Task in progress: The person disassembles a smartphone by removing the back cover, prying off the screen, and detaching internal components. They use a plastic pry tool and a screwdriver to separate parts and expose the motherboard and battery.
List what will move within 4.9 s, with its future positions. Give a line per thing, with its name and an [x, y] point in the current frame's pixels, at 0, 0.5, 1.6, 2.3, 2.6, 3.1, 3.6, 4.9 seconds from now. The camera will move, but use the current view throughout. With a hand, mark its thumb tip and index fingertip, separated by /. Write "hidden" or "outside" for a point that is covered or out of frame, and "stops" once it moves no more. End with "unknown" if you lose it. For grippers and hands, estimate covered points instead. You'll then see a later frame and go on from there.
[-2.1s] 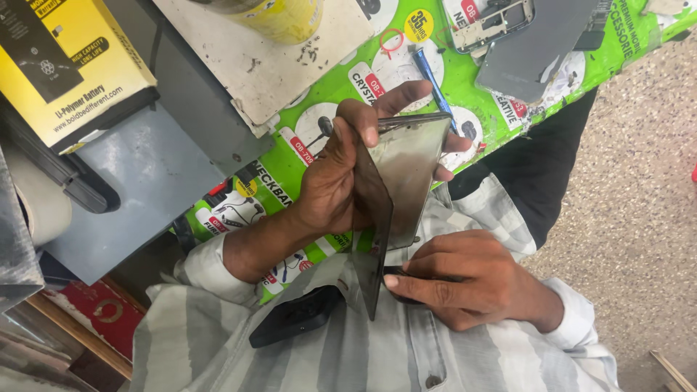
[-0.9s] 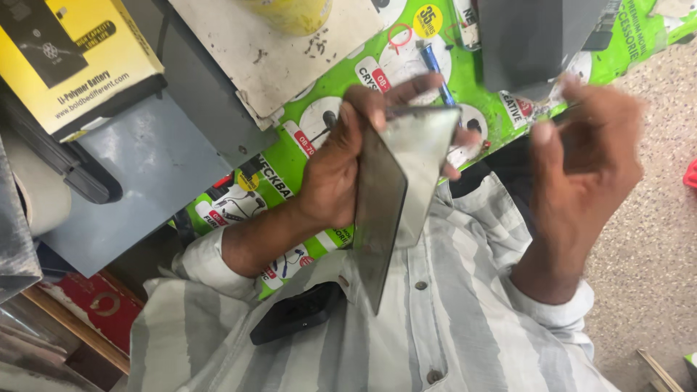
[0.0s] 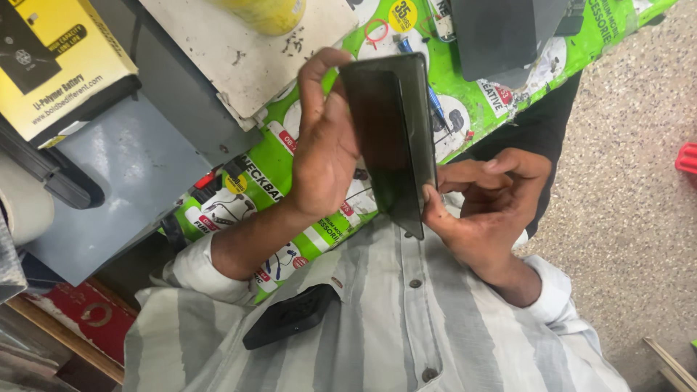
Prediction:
smartphone body: [392, 136] [364, 126] [327, 192] [323, 183] [342, 165] [421, 180] [433, 184] [429, 184]
tinted screen glass: [390, 142] [369, 124] [360, 137] [367, 124] [397, 125] [374, 202] [381, 208] [390, 208]
copper-backed display panel: [392, 139] [364, 129] [327, 189] [323, 183] [342, 165] [421, 183] [432, 187] [428, 195]
left hand: [336, 101]/[340, 60] [388, 152]/[311, 62] [367, 203]/[282, 93] [351, 187]/[249, 82] [368, 163]/[318, 55] [384, 208]/[384, 112] [393, 222]/[399, 126] [400, 226]/[409, 134]
right hand: [426, 190]/[487, 171] [419, 191]/[476, 173] [454, 182]/[477, 178] [462, 181]/[520, 177] [464, 175]/[503, 139] [486, 96]/[570, 49] [503, 119]/[526, 103] [430, 164]/[436, 158]

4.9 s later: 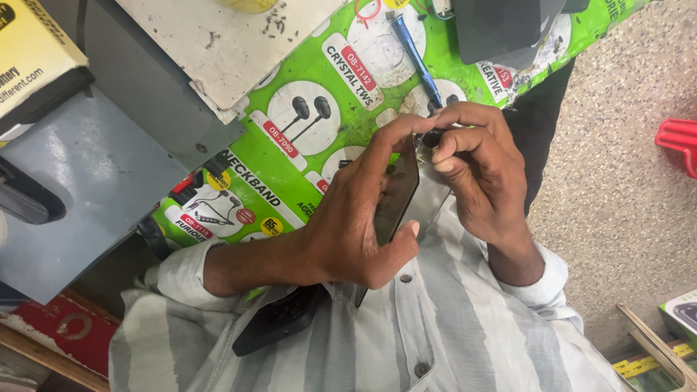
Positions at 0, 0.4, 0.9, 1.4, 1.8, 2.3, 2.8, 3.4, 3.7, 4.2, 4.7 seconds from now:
smartphone body: [432, 180] [433, 184] [445, 157] [446, 153] [447, 150] [442, 149] [432, 190] [432, 188] [432, 189] [432, 194] [435, 200]
copper-backed display panel: [431, 191] [432, 195] [438, 200] [435, 203] [435, 204] [434, 205] [432, 198] [431, 197] [431, 199] [430, 205] [433, 208]
left hand: [403, 225]/[413, 125] [402, 229]/[418, 124] [405, 226]/[416, 121] [412, 227]/[412, 125] [407, 228]/[419, 123] [409, 227]/[416, 126] [407, 227]/[421, 123] [407, 227]/[426, 123] [406, 227]/[421, 125] [403, 232]/[433, 132] [403, 234]/[434, 133]
right hand: [433, 157]/[439, 150] [431, 161]/[442, 155] [438, 196]/[416, 172] [442, 183]/[425, 169] [435, 193]/[438, 171] [437, 195]/[435, 164] [442, 170]/[439, 143] [440, 155]/[449, 155] [441, 155]/[450, 155] [448, 177]/[453, 182] [449, 182]/[450, 181]

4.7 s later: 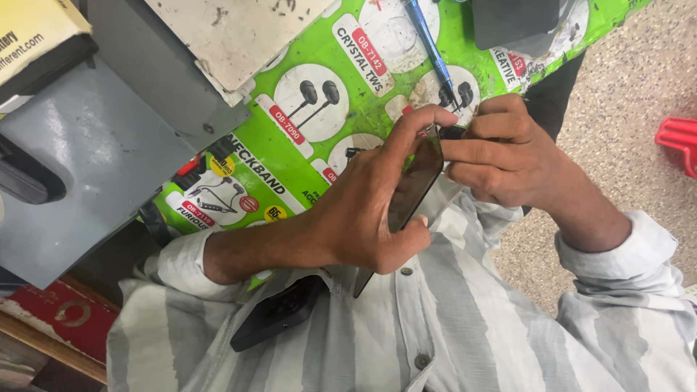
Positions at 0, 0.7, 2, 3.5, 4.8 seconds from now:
smartphone body: [441, 187] [430, 200] [424, 192] [400, 149] [408, 182]
tinted screen glass: [408, 201] [408, 201] [418, 177] [368, 115] [373, 183]
copper-backed display panel: [439, 196] [430, 205] [430, 199] [402, 155] [409, 188]
left hand: [408, 221]/[442, 116] [414, 223]/[443, 119] [420, 147]/[450, 174] [381, 91]/[430, 76] [400, 100]/[444, 111]
right hand: [455, 169]/[456, 168] [424, 163]/[433, 170] [467, 178]/[460, 158] [447, 115]/[425, 93] [434, 143]/[422, 141]

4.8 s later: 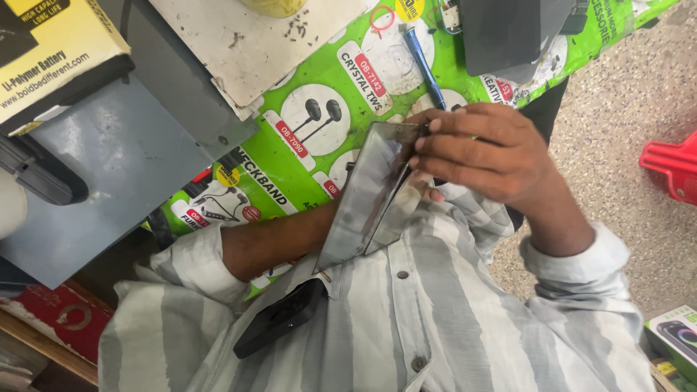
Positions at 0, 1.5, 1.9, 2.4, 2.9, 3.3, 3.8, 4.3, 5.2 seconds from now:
smartphone body: [401, 196] [397, 182] [370, 125] [364, 128] [351, 128] [350, 130] [401, 202] [401, 214] [426, 191]
tinted screen glass: [368, 196] [342, 175] [306, 134] [335, 151] [523, 62] [451, 67] [416, 73] stops
copper-backed display panel: [402, 201] [396, 187] [371, 130] [365, 129] [354, 130] [353, 132] [402, 204] [404, 216] [432, 201]
left hand: [394, 118]/[435, 129] [398, 116]/[424, 105] [342, 99]/[394, 69] [317, 83]/[362, 62] [293, 75]/[356, 60] [284, 89]/[332, 59] [379, 154]/[424, 137] [390, 160]/[439, 143] [415, 185]/[449, 166]
right hand: [426, 159]/[415, 156] [417, 148]/[425, 135] [401, 179]/[393, 172] [369, 231]/[370, 225] [558, 114]/[555, 107] [498, 95]/[494, 93] [461, 157]/[473, 141] [424, 202]/[417, 160] [436, 201]/[441, 194]

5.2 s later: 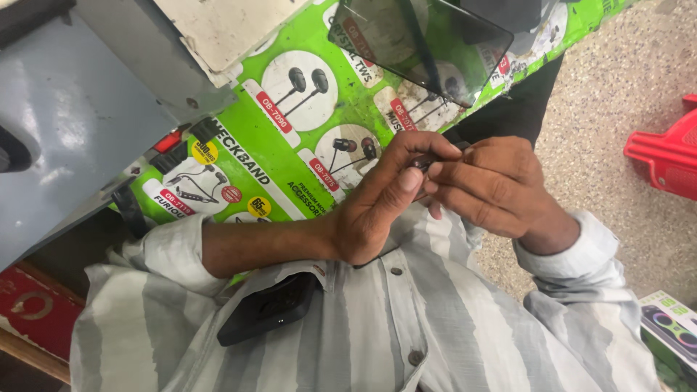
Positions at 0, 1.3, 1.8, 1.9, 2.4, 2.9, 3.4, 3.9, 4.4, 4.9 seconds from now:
smartphone body: [423, 180] [404, 183] [398, 180] [403, 179] [394, 166] [385, 171] [410, 171] [416, 173] [418, 162] [390, 132]
copper-backed display panel: [427, 191] [421, 205] [424, 219] [428, 222] [424, 240] [393, 222] [413, 233] [428, 244] [430, 223] [468, 186]
left hand: [412, 172]/[446, 154] [402, 199]/[428, 151] [396, 179]/[411, 132] [396, 182]/[414, 132] [387, 153]/[394, 103] [399, 130]/[404, 103] [419, 185]/[438, 158] [419, 192]/[456, 146] [417, 174]/[444, 132] [417, 170]/[417, 102]
right hand: [431, 191]/[436, 184] [443, 187]/[458, 188] [453, 231]/[453, 220] [455, 237]/[457, 228] [460, 263]/[464, 259] [394, 228]/[391, 201] [441, 277]/[428, 253] [469, 282]/[451, 259] [460, 249]/[450, 231] [427, 187]/[459, 124]

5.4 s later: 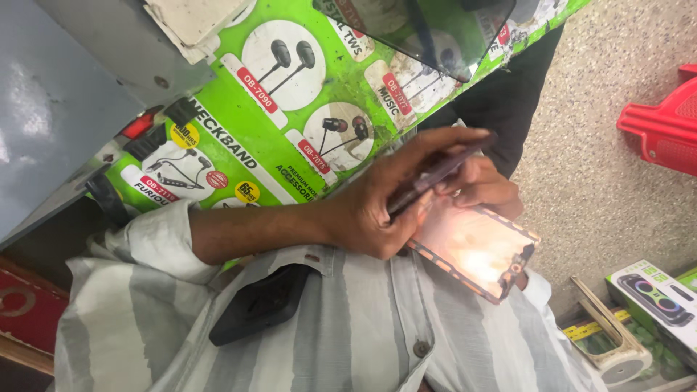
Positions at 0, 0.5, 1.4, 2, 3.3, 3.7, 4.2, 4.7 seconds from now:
smartphone body: [436, 180] [435, 188] [443, 189] [370, 108] [346, 48] [339, 61] [335, 62] [354, 76]
copper-backed display panel: [474, 248] [463, 275] [472, 280] [432, 207] [423, 23] [420, 29] [414, 29] [482, 47]
left hand: [427, 201]/[468, 140] [417, 203]/[448, 153] [427, 216]/[469, 176] [395, 153]/[410, 86] [357, 61]/[367, 49] [355, 72]/[371, 62] [352, 75]/[367, 69] [368, 95]/[386, 88]
right hand: [449, 235]/[468, 211] [453, 229]/[466, 221] [432, 227]/[440, 209] [424, 218]/[441, 188] [438, 121]/[442, 104] [425, 119]/[435, 105] [433, 116]/[440, 103] [469, 129]/[472, 89]

